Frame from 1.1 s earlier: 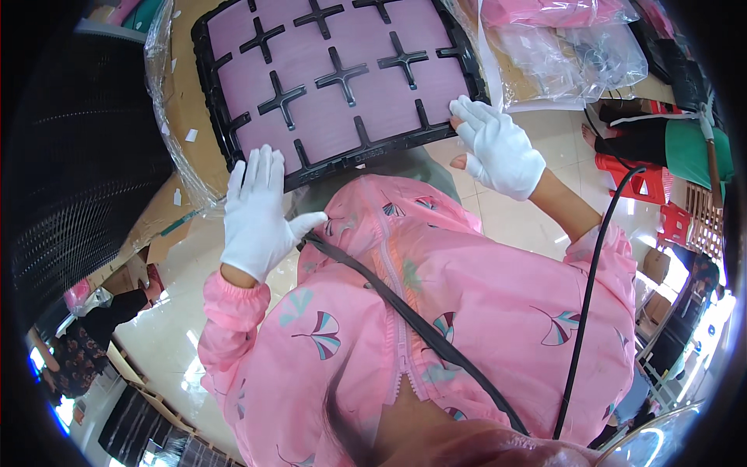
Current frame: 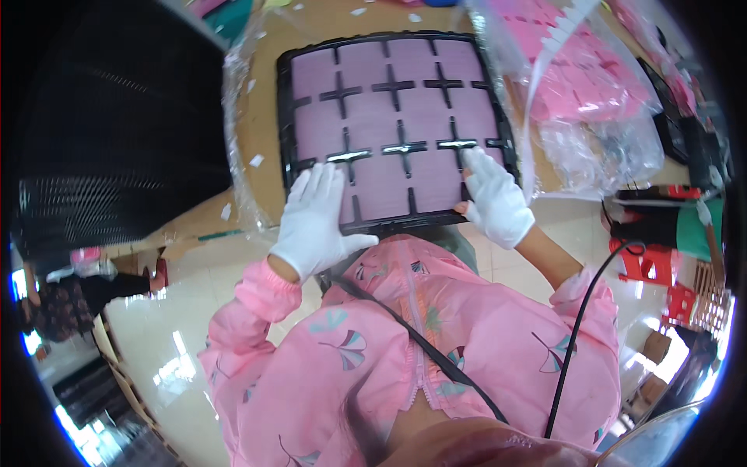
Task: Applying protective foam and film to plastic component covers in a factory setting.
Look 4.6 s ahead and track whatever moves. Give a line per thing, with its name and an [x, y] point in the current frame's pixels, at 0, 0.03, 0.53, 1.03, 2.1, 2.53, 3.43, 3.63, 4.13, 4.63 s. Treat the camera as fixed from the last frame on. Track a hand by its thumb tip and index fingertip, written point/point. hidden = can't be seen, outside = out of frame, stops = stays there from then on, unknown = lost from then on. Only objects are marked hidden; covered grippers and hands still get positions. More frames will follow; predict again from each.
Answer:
left hand: [364, 242]/[335, 173] [366, 240]/[337, 170] [361, 265]/[328, 200] [349, 123]/[317, 87] [357, 96]/[317, 65] [363, 242]/[331, 181] [374, 242]/[335, 175] [369, 258]/[332, 194] [371, 242]/[332, 177] [369, 263]/[353, 220]
right hand: [465, 212]/[473, 175] [464, 209]/[471, 171] [484, 232]/[489, 196] [464, 127]/[469, 107] [445, 64]/[456, 59] [479, 205]/[478, 171] [477, 201]/[480, 169] [483, 214]/[489, 182] [474, 212]/[481, 174] [486, 209]/[484, 191]

